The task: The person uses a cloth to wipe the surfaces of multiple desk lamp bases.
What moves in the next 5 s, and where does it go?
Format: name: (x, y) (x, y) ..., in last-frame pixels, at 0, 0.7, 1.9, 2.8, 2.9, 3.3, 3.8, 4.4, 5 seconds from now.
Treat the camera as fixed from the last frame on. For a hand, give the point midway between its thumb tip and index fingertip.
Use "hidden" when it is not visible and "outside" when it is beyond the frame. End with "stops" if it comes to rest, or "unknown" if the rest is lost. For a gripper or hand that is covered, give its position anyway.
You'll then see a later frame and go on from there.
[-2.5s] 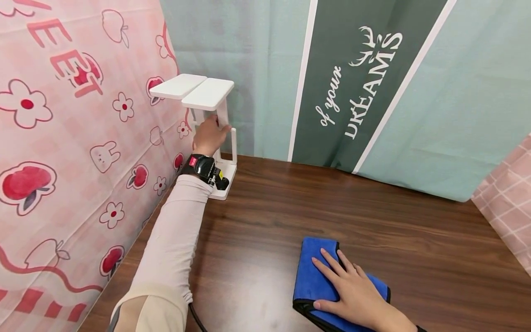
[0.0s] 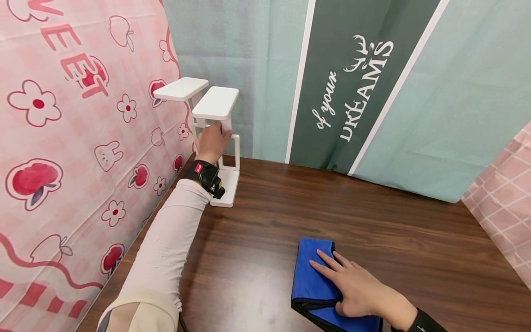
white folding desk lamp: (227, 138) (229, 141) (233, 142) (233, 142) (233, 142) (233, 142) (235, 144) (237, 145) (240, 147)
blue cloth with black trim: (328, 286) (327, 287) (329, 288) (334, 294) stops
left hand: (231, 129) (233, 133) (237, 134) (237, 135) (237, 135) (237, 137) (240, 138) stops
right hand: (328, 287) (335, 278) (346, 280) (367, 299) (367, 304) (349, 305) (344, 302) stops

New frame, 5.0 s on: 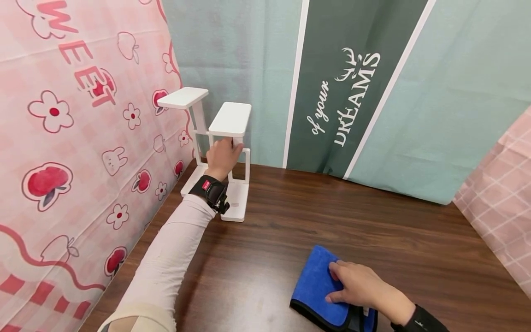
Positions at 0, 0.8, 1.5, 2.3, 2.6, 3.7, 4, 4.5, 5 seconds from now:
white folding desk lamp: (238, 151) (242, 154) (246, 156) (249, 158) (253, 160) (261, 164) (262, 165) (264, 166) (270, 169)
left hand: (242, 144) (246, 146) (250, 147) (254, 147) (257, 147) (266, 151) (268, 152) (270, 153) (275, 155)

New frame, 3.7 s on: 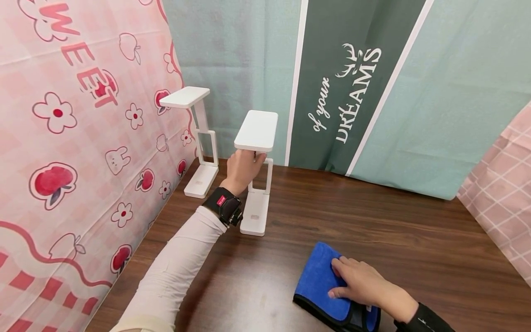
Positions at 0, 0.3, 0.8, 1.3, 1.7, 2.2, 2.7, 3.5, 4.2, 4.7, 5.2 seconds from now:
white folding desk lamp: (261, 162) (263, 163) (265, 164) (270, 167) (275, 169) (279, 170) (285, 174) (293, 178) (298, 181) stops
left hand: (267, 149) (269, 150) (271, 151) (275, 153) (280, 153) (284, 156) (290, 159) (297, 163) (302, 168) (299, 173) (295, 182)
right hand: (340, 293) (340, 292) (339, 292) (340, 292) (341, 292) (340, 292) (340, 293) (340, 292) (339, 293) (339, 293) (334, 281)

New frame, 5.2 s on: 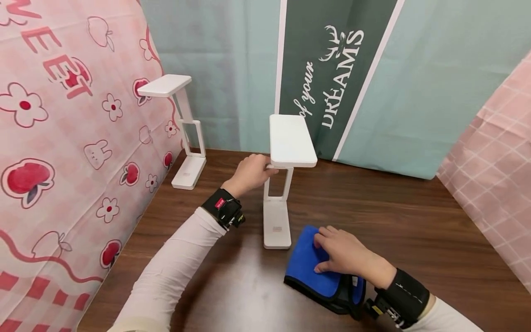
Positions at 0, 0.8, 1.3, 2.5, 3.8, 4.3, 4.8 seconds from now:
blue cloth with black trim: (322, 271) (327, 284) (307, 251) (292, 248) (291, 226) (298, 245) (298, 230)
right hand: (321, 264) (315, 271) (292, 220) (281, 230) (280, 210) (284, 232) (285, 214)

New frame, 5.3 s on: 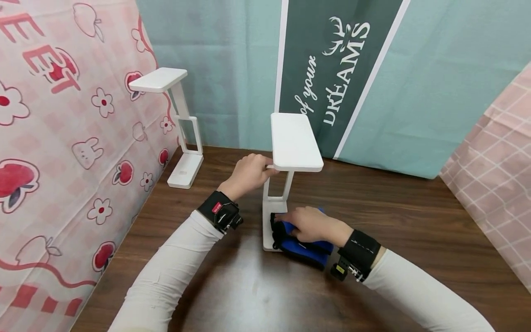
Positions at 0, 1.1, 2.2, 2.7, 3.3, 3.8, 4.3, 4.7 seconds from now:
blue cloth with black trim: (303, 243) (303, 235) (299, 232) (299, 251) (296, 232) (298, 252) (301, 237) (301, 234)
right hand: (288, 227) (293, 218) (285, 216) (283, 236) (282, 217) (283, 236) (289, 220) (291, 218)

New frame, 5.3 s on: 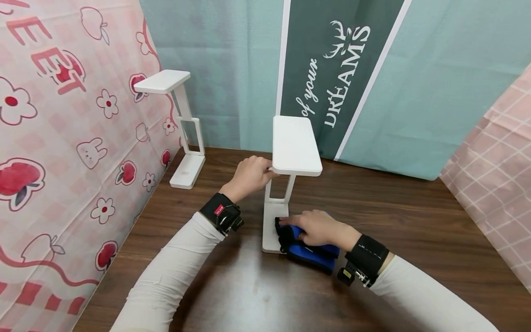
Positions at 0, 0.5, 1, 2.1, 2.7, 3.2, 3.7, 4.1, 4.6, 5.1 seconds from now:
blue cloth with black trim: (307, 247) (304, 236) (296, 233) (300, 244) (301, 246) (295, 254) (282, 263) (288, 268) (308, 273) (295, 234)
right hand: (295, 231) (293, 217) (283, 218) (286, 227) (290, 230) (281, 234) (264, 249) (278, 252) (299, 253) (294, 216)

